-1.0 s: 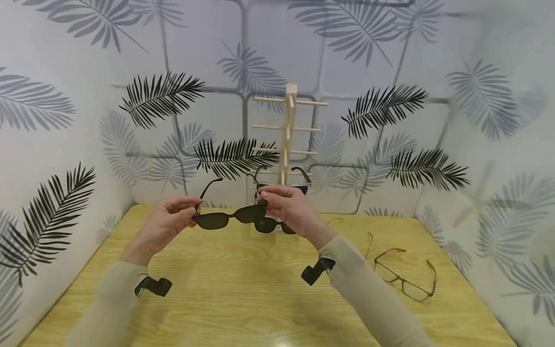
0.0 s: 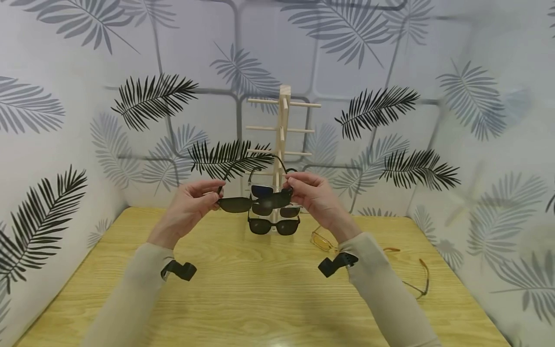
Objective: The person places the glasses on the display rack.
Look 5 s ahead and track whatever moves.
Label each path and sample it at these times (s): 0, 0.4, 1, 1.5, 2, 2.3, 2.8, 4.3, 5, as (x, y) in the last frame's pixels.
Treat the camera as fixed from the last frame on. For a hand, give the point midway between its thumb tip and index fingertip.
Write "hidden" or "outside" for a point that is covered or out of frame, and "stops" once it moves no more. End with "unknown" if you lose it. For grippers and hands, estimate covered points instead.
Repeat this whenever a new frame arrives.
black sunglasses: (255, 201) (269, 191) (274, 183) (276, 171) (280, 167) stops
left hand: (227, 188) (239, 179) (246, 168) (250, 159) (255, 154) (255, 151) (255, 153) (260, 155) (282, 176)
right hand: (289, 178) (300, 172) (306, 166) (306, 157) (307, 154) (308, 154) (307, 156) (316, 168) (320, 197)

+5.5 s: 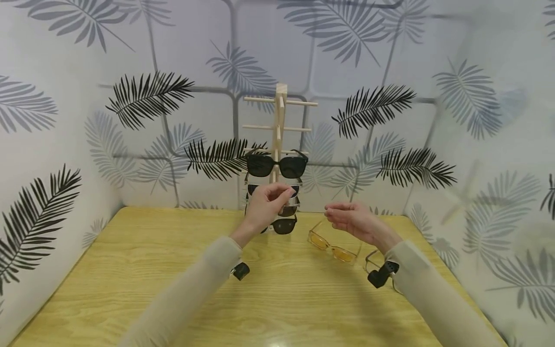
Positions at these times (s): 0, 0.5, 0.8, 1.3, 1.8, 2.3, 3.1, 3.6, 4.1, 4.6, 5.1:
amber-tinted glasses: (330, 248) (330, 248) (330, 248) (331, 247) (331, 248) (332, 251) (337, 249) (344, 247) (352, 235) (359, 217) (362, 204)
left hand: (294, 192) (305, 211) (309, 220) (309, 226) (309, 230) (309, 234) (311, 231) (316, 230) (321, 214) (324, 195) (326, 183)
right hand: (324, 207) (340, 224) (348, 233) (354, 238) (355, 241) (354, 240) (355, 234) (360, 229) (369, 218) (378, 201) (385, 189)

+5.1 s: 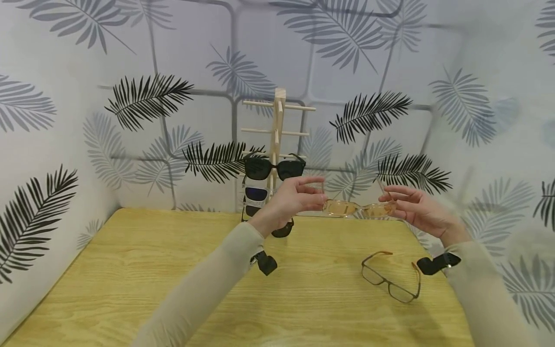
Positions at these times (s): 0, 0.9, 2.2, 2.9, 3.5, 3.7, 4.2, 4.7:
amber-tinted glasses: (359, 208) (338, 177) (304, 145) (280, 137) (277, 135) (277, 138) stops
left hand: (324, 187) (302, 160) (269, 133) (251, 127) (252, 126) (250, 129) (249, 132) (242, 130)
right hand: (382, 194) (367, 170) (336, 141) (315, 136) (311, 136) (308, 139) stops

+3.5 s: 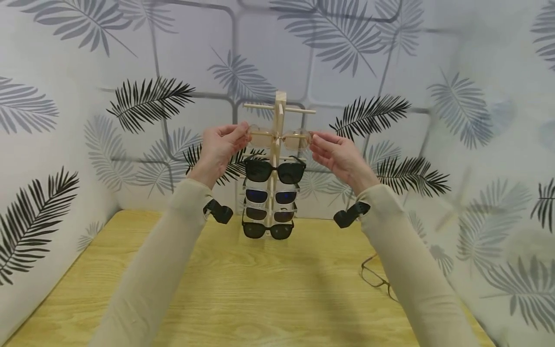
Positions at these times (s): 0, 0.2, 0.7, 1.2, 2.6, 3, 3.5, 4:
left hand: (253, 129) (251, 132) (250, 134) (243, 133) (284, 160) (301, 180) (316, 205) (332, 226)
right hand: (311, 139) (308, 141) (307, 143) (310, 144) (328, 184) (334, 198) (340, 221) (359, 243)

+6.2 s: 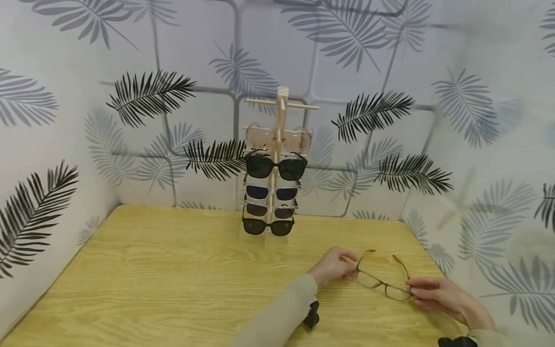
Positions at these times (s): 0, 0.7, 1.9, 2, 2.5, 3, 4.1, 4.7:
gray-framed clear glasses with orange tips: (382, 284) (364, 277) (346, 250) (346, 248) (346, 240) (345, 230) (351, 201) (357, 179)
left hand: (353, 256) (338, 251) (319, 230) (318, 228) (316, 222) (314, 212) (315, 185) (316, 165)
right hand: (399, 280) (380, 265) (366, 239) (366, 237) (366, 230) (368, 220) (378, 195) (386, 175)

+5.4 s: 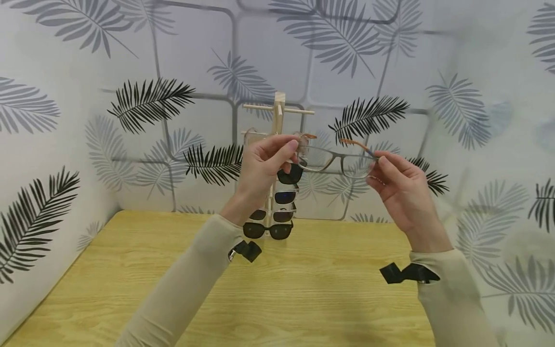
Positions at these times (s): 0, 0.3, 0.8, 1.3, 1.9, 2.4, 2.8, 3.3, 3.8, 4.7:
gray-framed clear glasses with orange tips: (336, 159) (327, 149) (313, 132) (298, 117) (295, 106) (283, 102) (280, 104) (279, 107) (280, 113) (280, 116)
left hand: (297, 145) (288, 138) (274, 124) (259, 110) (256, 99) (254, 95) (253, 98) (254, 104) (255, 111) (254, 112)
right hand: (371, 158) (363, 149) (350, 134) (336, 117) (334, 106) (317, 103) (312, 105) (309, 107) (308, 114) (307, 115)

